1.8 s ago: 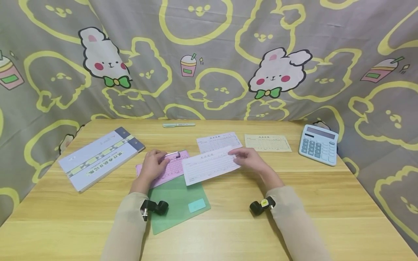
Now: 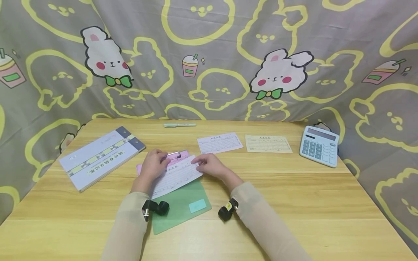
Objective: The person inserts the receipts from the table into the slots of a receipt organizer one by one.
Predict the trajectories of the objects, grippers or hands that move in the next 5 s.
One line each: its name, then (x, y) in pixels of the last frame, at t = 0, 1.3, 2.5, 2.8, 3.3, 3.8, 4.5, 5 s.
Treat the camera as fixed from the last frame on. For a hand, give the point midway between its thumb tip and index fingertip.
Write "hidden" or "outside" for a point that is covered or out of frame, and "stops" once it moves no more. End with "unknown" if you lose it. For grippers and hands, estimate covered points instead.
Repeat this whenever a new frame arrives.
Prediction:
white receipt: (176, 177) (171, 173) (169, 168) stops
right hand: (194, 167) (189, 164) (186, 160) (185, 160) (187, 162) (196, 163) (248, 144) (274, 137)

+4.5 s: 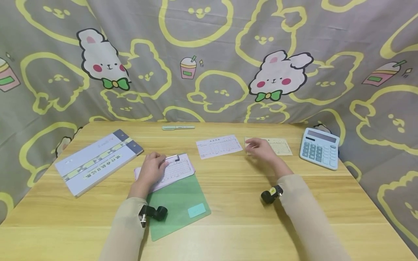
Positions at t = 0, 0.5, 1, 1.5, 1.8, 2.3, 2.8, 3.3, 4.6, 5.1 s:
yellow receipt: (272, 146) (272, 146) (268, 146) (268, 146) (267, 146) (266, 146) (268, 146) (267, 151) (244, 142) (211, 161)
right hand: (247, 146) (274, 139) (280, 141) (283, 143) (281, 144) (282, 147) (284, 149) (286, 149) (267, 145) (234, 153)

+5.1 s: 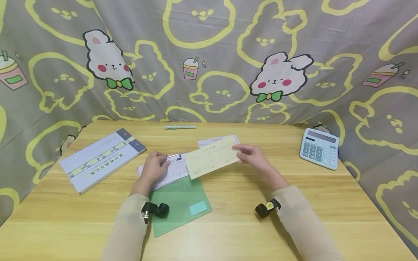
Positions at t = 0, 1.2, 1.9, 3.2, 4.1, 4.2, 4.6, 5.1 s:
yellow receipt: (213, 159) (177, 178) (173, 175) (170, 171) stops
right hand: (236, 152) (197, 169) (191, 171) (189, 167) (188, 165) (188, 165) (188, 165) (200, 158)

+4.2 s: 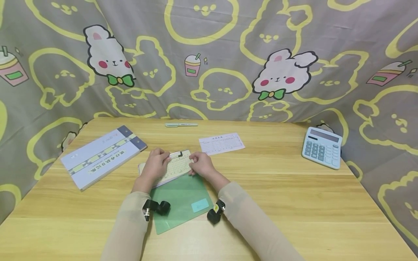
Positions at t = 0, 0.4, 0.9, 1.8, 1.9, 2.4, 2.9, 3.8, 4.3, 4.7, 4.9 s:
pale lavender receipt: (221, 144) (221, 144) (221, 144) (221, 144) (221, 144) (221, 144) (221, 145) (222, 146) (222, 145) (216, 148) (209, 153)
right hand: (189, 163) (190, 163) (201, 156) (235, 135) (236, 135) (236, 139) (235, 141) (241, 145) (241, 146) (237, 146) (230, 151)

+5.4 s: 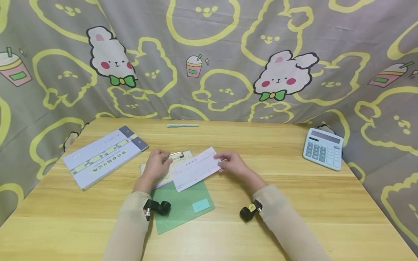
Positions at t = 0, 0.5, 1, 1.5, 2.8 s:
pale lavender receipt: (195, 170) (178, 175) (174, 173) (173, 172) (170, 169)
right hand: (217, 162) (199, 168) (192, 170) (191, 170) (189, 165)

